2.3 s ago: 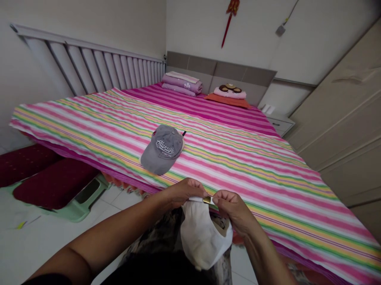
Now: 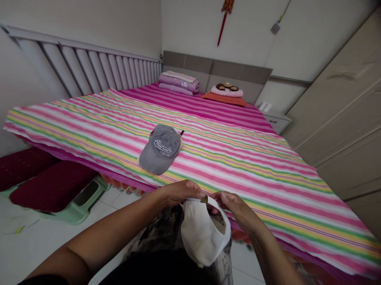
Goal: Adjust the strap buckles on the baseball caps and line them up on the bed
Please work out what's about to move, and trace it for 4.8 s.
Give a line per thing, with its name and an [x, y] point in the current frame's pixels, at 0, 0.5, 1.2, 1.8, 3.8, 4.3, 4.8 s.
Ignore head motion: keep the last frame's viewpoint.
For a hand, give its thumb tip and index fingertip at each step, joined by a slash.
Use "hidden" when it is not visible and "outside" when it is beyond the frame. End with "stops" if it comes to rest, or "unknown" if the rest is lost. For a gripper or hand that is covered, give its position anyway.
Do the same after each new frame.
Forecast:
white CK baseball cap: [205, 233] [206, 234] [207, 227] [203, 202] [198, 187] [253, 162] [272, 149]
left hand: [205, 195]/[205, 201] [207, 197]/[205, 200] [204, 185]/[202, 187] [194, 156]/[203, 161] unknown
right hand: [220, 192]/[213, 203] [212, 197]/[215, 204] [221, 192]/[224, 203] [237, 203]/[226, 202] [216, 215]/[213, 206] [256, 189]/[259, 183] [281, 164]/[276, 163]

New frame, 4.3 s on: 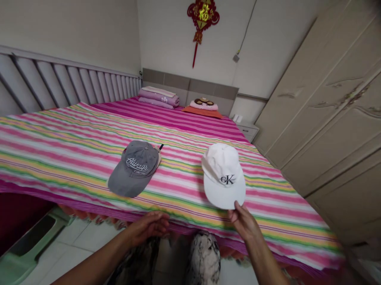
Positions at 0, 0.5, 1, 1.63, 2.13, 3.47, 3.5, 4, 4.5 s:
white CK baseball cap: [224, 176] [243, 159] [241, 167] [240, 170] stops
gray Always baseball cap: [135, 168] [135, 168] [135, 168] [135, 168] [135, 168] [134, 169] [134, 169] [134, 169] [144, 171]
left hand: [162, 215]/[167, 218] [158, 226]/[160, 226] [160, 228]/[162, 226] [157, 227]/[160, 225] [141, 209]/[143, 209] [120, 192]/[117, 195] [120, 192]/[117, 195] [120, 194]/[116, 196] [135, 199]/[135, 199]
right hand: [232, 201]/[235, 194] [253, 171]/[250, 171] [251, 181]/[249, 181] unknown

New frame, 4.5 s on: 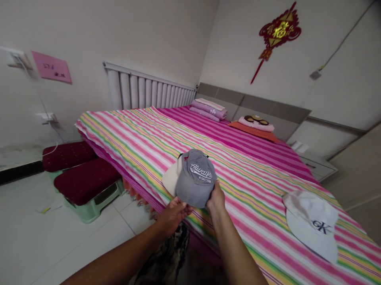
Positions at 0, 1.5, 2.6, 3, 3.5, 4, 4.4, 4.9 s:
gray Always baseball cap: [196, 178] outside outside outside outside outside outside outside
left hand: [187, 202]/[185, 201] [223, 234]/[229, 231] [246, 250]/[244, 247] [243, 251]/[241, 247] [243, 251]/[240, 244] [242, 255]/[238, 248] [240, 252]/[238, 245] [233, 245]/[230, 239]
right hand: [216, 178]/[206, 176] [281, 268]/[266, 264] [269, 265]/[264, 267] [253, 254]/[251, 262] [250, 253]/[247, 259] [249, 255]/[245, 264] [245, 255]/[243, 262] [240, 251]/[239, 257]

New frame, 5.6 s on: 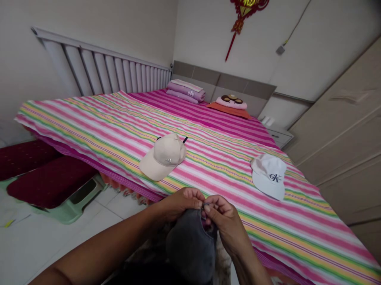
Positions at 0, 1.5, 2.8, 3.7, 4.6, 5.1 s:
gray Always baseball cap: [191, 246] [192, 249] [202, 241] [200, 244] [199, 248] [204, 250]
left hand: [204, 206]/[204, 202] [210, 210]/[212, 213] [217, 204]/[215, 198] [211, 210]/[211, 209] [219, 214]/[214, 214] [224, 222]/[220, 214]
right hand: [204, 205]/[204, 204] [216, 199]/[217, 212] [227, 192]/[224, 200] [219, 196]/[219, 202] [220, 215]/[226, 218] [226, 215]/[230, 218]

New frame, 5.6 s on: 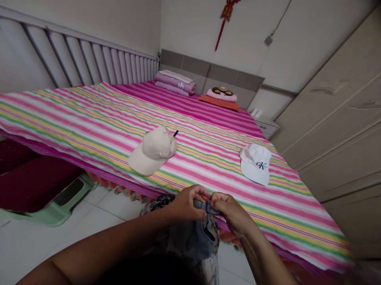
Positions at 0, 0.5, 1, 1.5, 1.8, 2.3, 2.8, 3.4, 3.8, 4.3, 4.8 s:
gray Always baseball cap: [193, 237] [192, 237] [191, 234] [189, 236] [188, 237] [188, 237] [187, 233] [189, 229] [190, 227] [191, 227] [189, 230]
left hand: [205, 216]/[209, 198] [207, 216]/[206, 205] [205, 207]/[206, 197] [205, 206]/[209, 199] [204, 209]/[207, 200] [203, 208]/[206, 200] [203, 202]/[204, 195] [203, 197]/[204, 188] [201, 191]/[197, 193] [193, 186]/[192, 186] [197, 190]/[194, 190]
right hand: [213, 205]/[218, 208] [210, 204]/[214, 207] [209, 200]/[215, 205] [210, 205]/[217, 206] [207, 200]/[213, 206] [207, 197]/[213, 203] [206, 198]/[209, 200] [204, 191]/[211, 189] [200, 194]/[201, 188] [202, 197]/[201, 190] [198, 201]/[199, 194]

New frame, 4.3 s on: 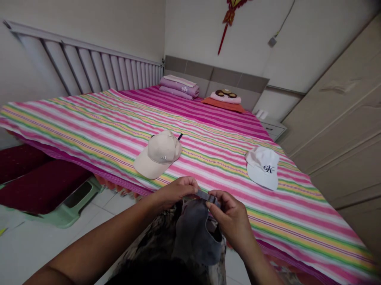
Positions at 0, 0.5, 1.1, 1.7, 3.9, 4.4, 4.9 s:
gray Always baseball cap: [198, 233] [196, 236] [197, 237] [205, 236] [192, 209] [195, 199] [207, 196]
left hand: [199, 190]/[198, 190] [204, 195]/[201, 194] [205, 198]/[202, 200] [196, 190]/[199, 196] unknown
right hand: [208, 202]/[208, 195] [205, 206]/[206, 199] [206, 207]/[208, 207] [222, 191]/[213, 193] [223, 176]/[211, 177] [217, 214]/[213, 205] [230, 205]/[227, 199]

